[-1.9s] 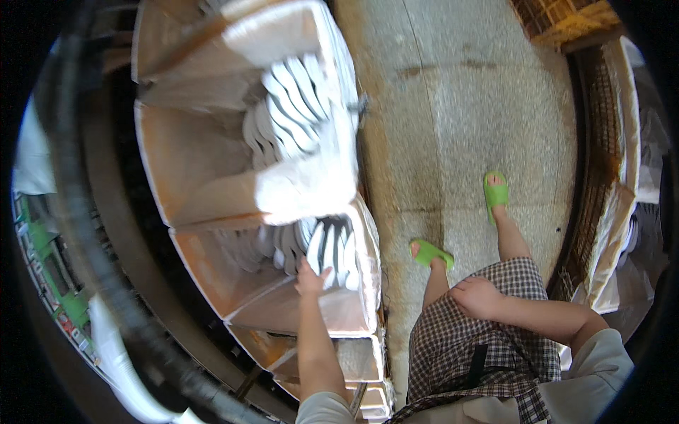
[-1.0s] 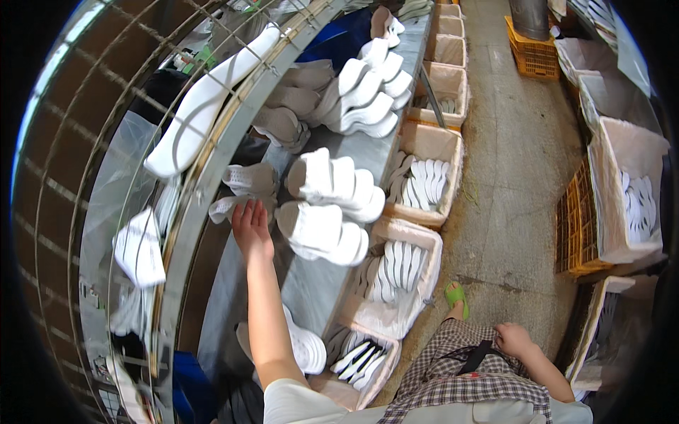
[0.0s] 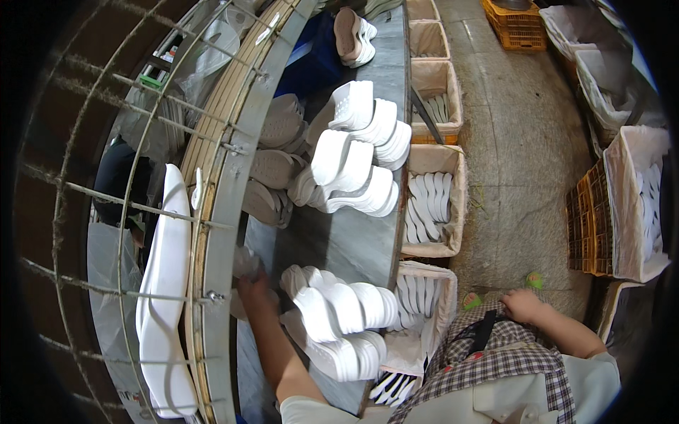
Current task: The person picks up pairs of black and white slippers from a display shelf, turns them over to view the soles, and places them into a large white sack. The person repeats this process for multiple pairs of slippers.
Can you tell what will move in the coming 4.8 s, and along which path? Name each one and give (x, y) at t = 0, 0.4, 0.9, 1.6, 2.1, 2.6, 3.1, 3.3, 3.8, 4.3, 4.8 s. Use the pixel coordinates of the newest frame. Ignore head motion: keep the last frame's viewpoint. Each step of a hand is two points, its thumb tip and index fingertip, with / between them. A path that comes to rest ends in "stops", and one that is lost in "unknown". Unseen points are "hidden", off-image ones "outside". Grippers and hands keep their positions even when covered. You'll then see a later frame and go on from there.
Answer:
bunch of three white shoe soles with grey treads: (245, 284) (241, 269) (292, 277) (490, 287) (517, 283) (517, 285) (515, 288) (517, 286) (509, 269) (503, 266) (493, 265)
left hand: (264, 273)/(255, 272) (249, 304)/(262, 286) (326, 357)/(347, 324) (502, 296)/(485, 279) (522, 263)/(529, 261) (516, 270)/(526, 268) (512, 276)/(523, 273) (518, 274)/(518, 270) (522, 267)/(517, 251) (511, 265)/(502, 247) (498, 274)/(485, 255)
right hand: (506, 311)/(508, 304) (529, 284)/(524, 279) (499, 286)/(487, 276) (547, 275)/(515, 249) (552, 264)/(526, 290) (547, 259)/(524, 289) (545, 262)/(523, 291) (551, 258)/(527, 283) (582, 237)/(548, 237) (582, 255)/(556, 235) (578, 272)/(557, 240)

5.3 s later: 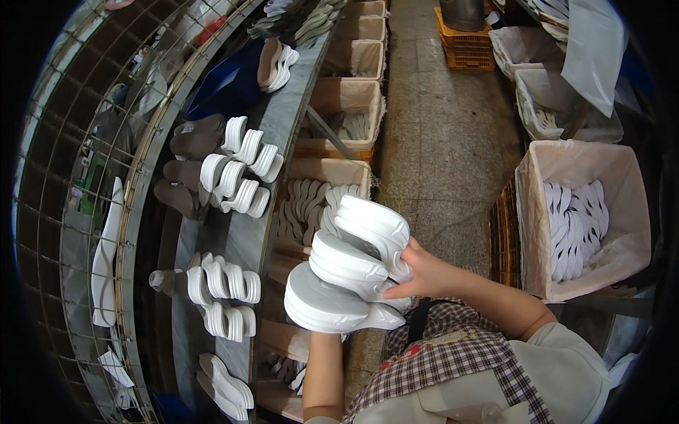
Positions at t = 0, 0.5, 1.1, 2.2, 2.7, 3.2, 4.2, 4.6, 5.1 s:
bunch of three white shoe soles with grey treads: (348, 265) (366, 277) (357, 275) (347, 280) (329, 284) (321, 288) (304, 300) (331, 286) (328, 289)
left hand: (334, 278)/(328, 263) (349, 283)/(347, 267) (339, 292)/(344, 274) (315, 289)/(334, 277) (285, 299)/(307, 286) (279, 304)/(300, 288) (305, 309)/(313, 292) (310, 292)/(299, 278) (235, 297)/(191, 297)
right hand: (387, 299)/(380, 244) (392, 293)/(377, 245) (407, 267)/(385, 261) (407, 279)/(375, 247) (420, 258)/(384, 249) (408, 261)/(373, 251) (315, 305)/(313, 283) (342, 287)/(344, 261) (349, 286)/(336, 278)

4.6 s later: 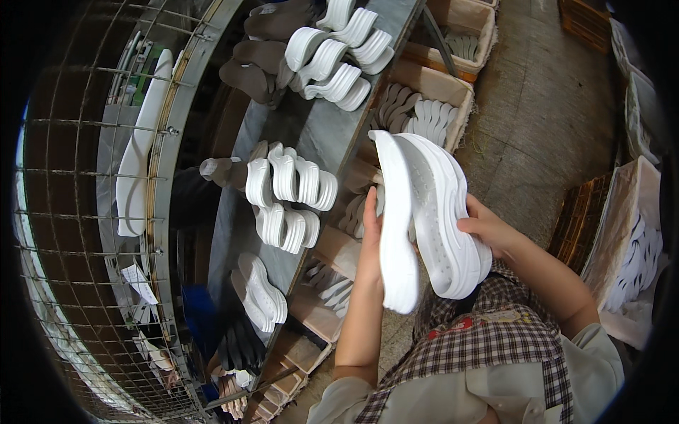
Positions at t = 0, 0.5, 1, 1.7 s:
bunch of three white shoe soles with grey treads: (426, 217) (418, 218) (417, 209) (488, 260)
bunch of two white shoe soles: (269, 175) (269, 175) (246, 171) (443, 260)
left hand: (401, 218)/(388, 195) (304, 204)/(248, 197) (267, 185)/(213, 172) (426, 288)/(386, 222)
right hand: (449, 227)/(446, 191) (449, 224)/(427, 205) (438, 215)/(430, 195) (481, 223)/(458, 226)

